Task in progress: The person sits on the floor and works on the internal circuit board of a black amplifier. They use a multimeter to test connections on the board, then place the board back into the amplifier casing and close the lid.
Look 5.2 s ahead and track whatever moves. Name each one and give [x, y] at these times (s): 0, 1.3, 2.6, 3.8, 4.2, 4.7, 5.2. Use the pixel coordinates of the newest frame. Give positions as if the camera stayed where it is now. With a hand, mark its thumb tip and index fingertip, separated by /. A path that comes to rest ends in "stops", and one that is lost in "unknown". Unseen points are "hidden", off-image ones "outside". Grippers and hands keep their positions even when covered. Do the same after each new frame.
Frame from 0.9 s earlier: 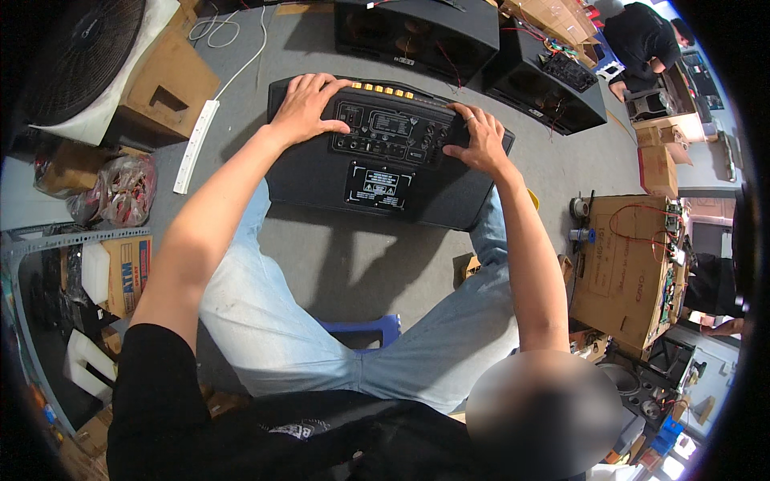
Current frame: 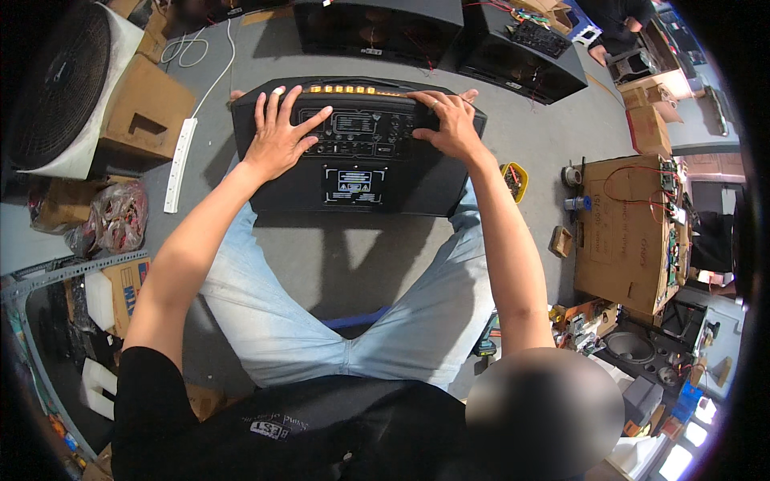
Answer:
black amplifier with gold knobs: [357, 148] [359, 140] [344, 143] [353, 147] [369, 157] [376, 160] [386, 162]
left hand: [315, 137]/[333, 110] [361, 135]/[359, 83] [306, 138]/[298, 84] [320, 128]/[306, 79] [331, 123]/[331, 83] [329, 127]/[331, 89] [329, 142]/[321, 98]
right hand: [418, 134]/[412, 95] [400, 139]/[417, 93] [363, 121]/[373, 86] [359, 122]/[371, 85] [353, 124]/[369, 95] [355, 127]/[366, 92] [722, 234]/[734, 290]

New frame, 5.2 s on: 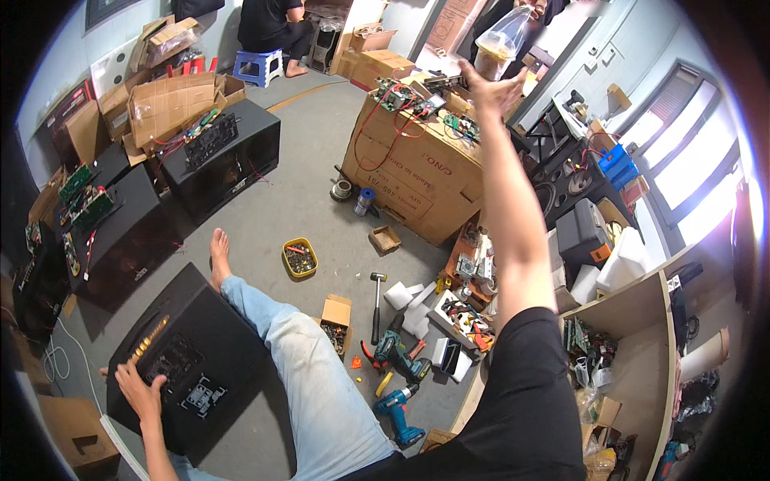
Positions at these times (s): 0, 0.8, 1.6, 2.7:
black amplifier with gold knobs: [192, 363] [195, 370] [161, 424] [161, 424]
iced coffee cup with straw in clear plastic bag: [496, 54] [503, 113] outside outside
left hand: [162, 380]/[131, 360] [184, 403]/[150, 381] [239, 471]/[182, 448] outside
right hand: [458, 67]/[527, 73] [506, 95]/[518, 86] outside/[147, 423] outside

